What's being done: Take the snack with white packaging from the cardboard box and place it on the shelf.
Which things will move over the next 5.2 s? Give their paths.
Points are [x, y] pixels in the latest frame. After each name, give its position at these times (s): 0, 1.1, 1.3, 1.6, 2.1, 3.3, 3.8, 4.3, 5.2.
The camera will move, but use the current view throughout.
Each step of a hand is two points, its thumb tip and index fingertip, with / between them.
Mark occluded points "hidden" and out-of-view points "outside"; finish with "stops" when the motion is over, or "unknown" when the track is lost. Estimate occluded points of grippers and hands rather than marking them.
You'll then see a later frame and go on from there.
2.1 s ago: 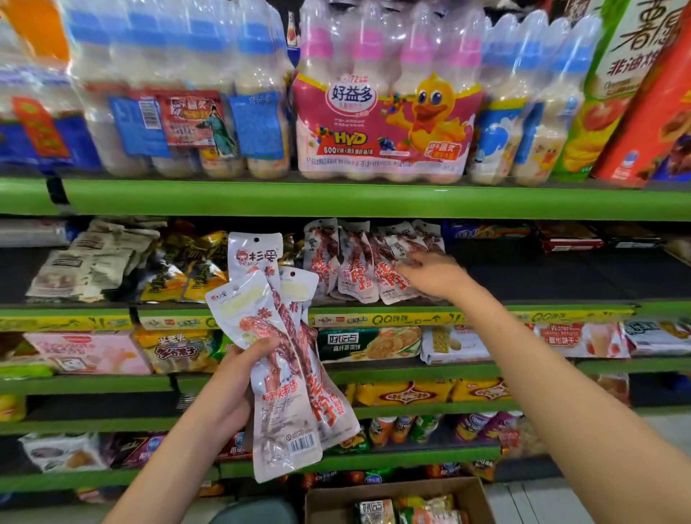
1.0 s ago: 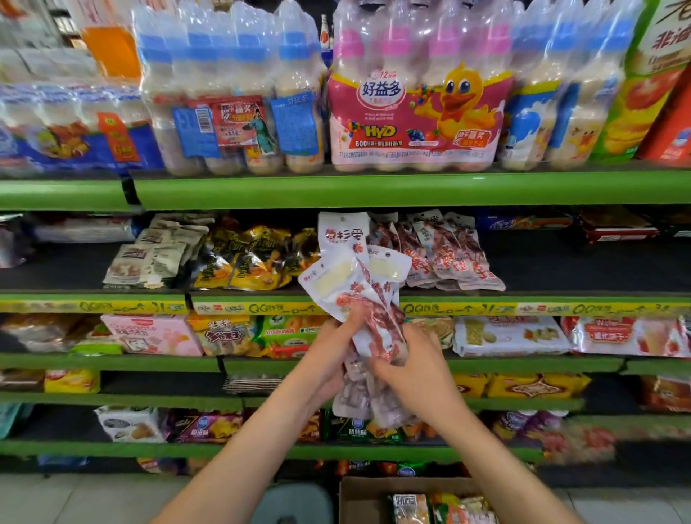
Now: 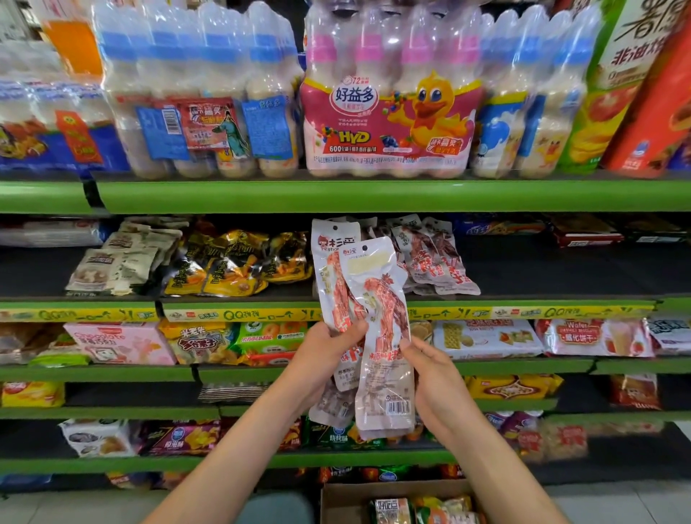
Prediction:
white meat snack packet: [380, 335] [378, 340] [382, 337] [420, 334] [419, 339] [422, 255] [437, 257] stops
white meat snack packet: [336, 294] [338, 296] [347, 291] [329, 295] [324, 295] [283, 294] [329, 279] [368, 319] [408, 327]
white meat snack packet: [333, 402] [331, 405] [338, 394] [326, 384] [319, 386] [286, 383] [333, 381] [334, 353] [331, 326]
white meat snack packet: hidden hidden hidden [361, 367] [359, 367] [329, 358] [367, 380] [366, 368] [365, 347]
left hand: [372, 318]/[368, 324] [373, 319]/[370, 334] [371, 314]/[365, 321] [352, 307]/[339, 313] [342, 311]/[333, 316] [302, 309]/[304, 310] [348, 324]/[362, 311] [348, 305]/[359, 311] [341, 302]/[348, 298]
right hand: [396, 340]/[380, 331] [393, 339]/[387, 323] [355, 345]/[368, 315] [409, 344]/[400, 325] [410, 345]/[400, 332] [395, 243]/[404, 236] [321, 318]/[341, 292] [362, 325]/[375, 337] [406, 339]/[419, 353]

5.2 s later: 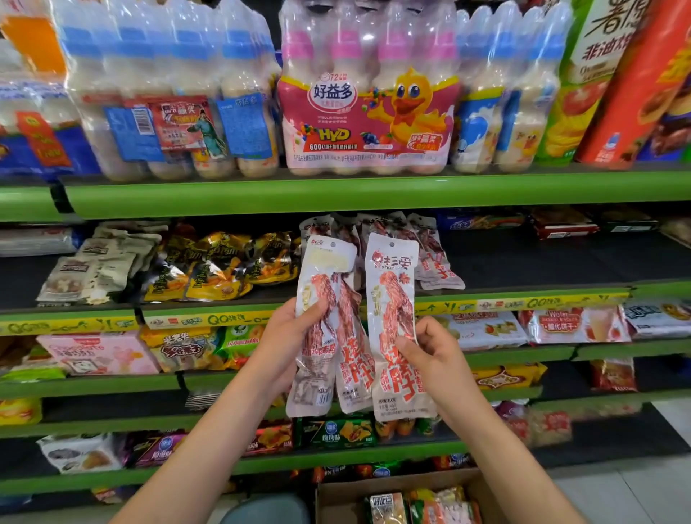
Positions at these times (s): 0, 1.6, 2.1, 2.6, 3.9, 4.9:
white meat snack packet: [395, 324] hidden hidden [408, 325] [345, 242] [345, 242]
white meat snack packet: [318, 326] [309, 328] [308, 332] [295, 328] [304, 316] [322, 338]
white meat snack packet: [353, 346] [348, 342] [348, 345] [336, 343] [365, 315] [398, 337]
left hand: [327, 301]/[334, 297] [319, 304]/[324, 297] [318, 309]/[323, 300] [305, 304]/[312, 296] [310, 286]/[316, 274] [311, 282]/[332, 291]

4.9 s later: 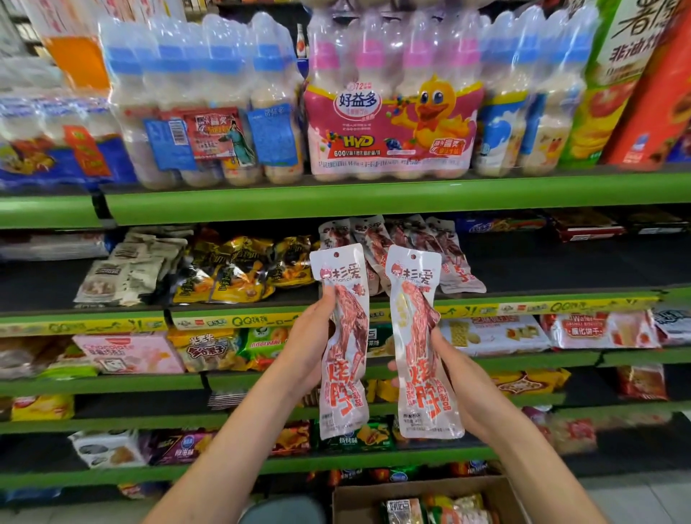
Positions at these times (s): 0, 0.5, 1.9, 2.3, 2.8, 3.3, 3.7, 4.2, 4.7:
white meat snack packet: [344, 340] [347, 338] [371, 345] [370, 347] [354, 324] [352, 323] [354, 324] [350, 326] [328, 258]
white meat snack packet: [420, 340] [421, 338] [388, 329] [384, 315] [415, 324] [414, 323] [416, 320] [430, 319] [438, 250]
left hand: [335, 285]/[354, 294] [339, 284]/[358, 292] [376, 304]/[400, 304] [385, 322]/[390, 295] [353, 311]/[364, 293] [350, 307]/[364, 292] [346, 304]/[362, 290] [338, 298]/[368, 300] [343, 256]/[339, 258]
right hand: [429, 332]/[402, 333] [436, 323]/[406, 328] [387, 316]/[405, 281] [367, 339]/[382, 293] [425, 321]/[413, 306] [425, 321]/[409, 308] [427, 312]/[404, 308] [439, 310]/[408, 302] [423, 258]/[439, 238]

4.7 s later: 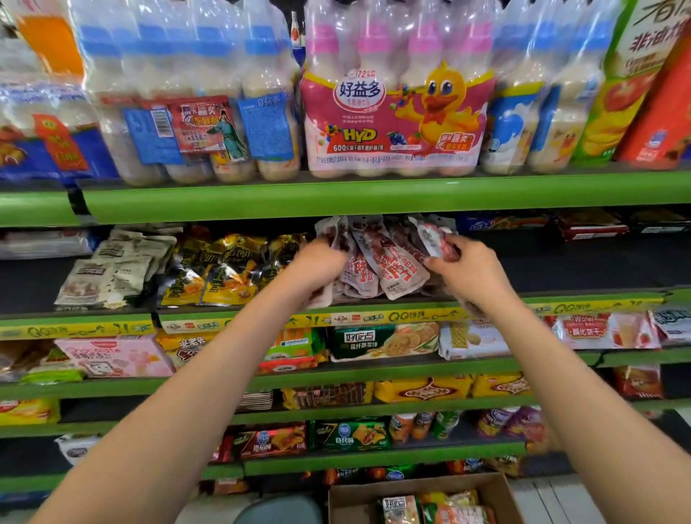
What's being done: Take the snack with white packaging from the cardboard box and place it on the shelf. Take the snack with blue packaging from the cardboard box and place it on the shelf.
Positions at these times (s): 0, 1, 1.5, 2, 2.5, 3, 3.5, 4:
left hand: [342, 257]/[337, 258] [348, 273]/[349, 248] [390, 285]/[382, 264] [404, 288]/[410, 263] [404, 361]/[408, 356] [434, 512]/[436, 520] outside outside
right hand: [425, 258]/[441, 237] [431, 260]/[423, 251] [431, 284]/[426, 255] [420, 283]/[418, 253] [451, 359]/[446, 341] [518, 521]/outside outside outside

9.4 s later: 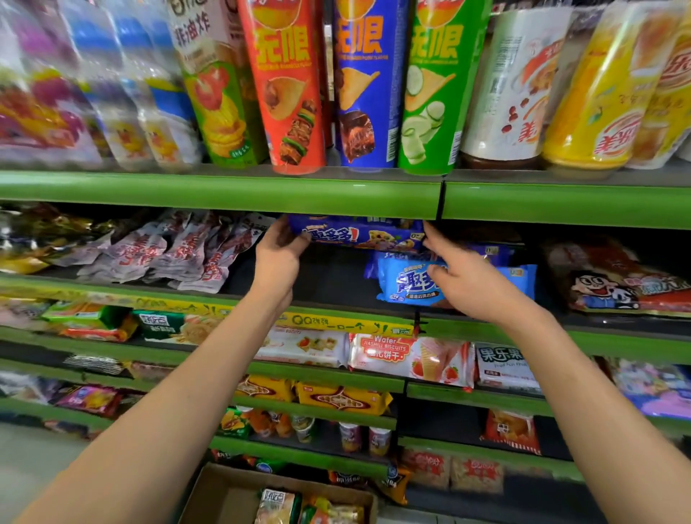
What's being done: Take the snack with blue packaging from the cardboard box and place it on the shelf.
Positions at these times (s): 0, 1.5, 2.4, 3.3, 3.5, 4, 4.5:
dark blue cookie pack: [356, 234] [293, 271] [294, 272] [299, 276] [301, 276] [303, 276] [291, 285]
dark blue cookie pack: [351, 219] [351, 219] [351, 219] [331, 223] [330, 223] [327, 221] [322, 252]
left hand: [307, 241]/[301, 221] [246, 292]/[240, 264] [248, 293]/[241, 263] [247, 275]/[238, 274] [248, 274]/[237, 273] [247, 275]/[244, 275] [247, 276]/[244, 267]
right hand: [430, 266]/[423, 222] [345, 287]/[355, 264] [346, 292]/[351, 265] [332, 238]/[330, 224] [334, 243]/[330, 232] [331, 241]/[334, 219] [320, 281]/[321, 233]

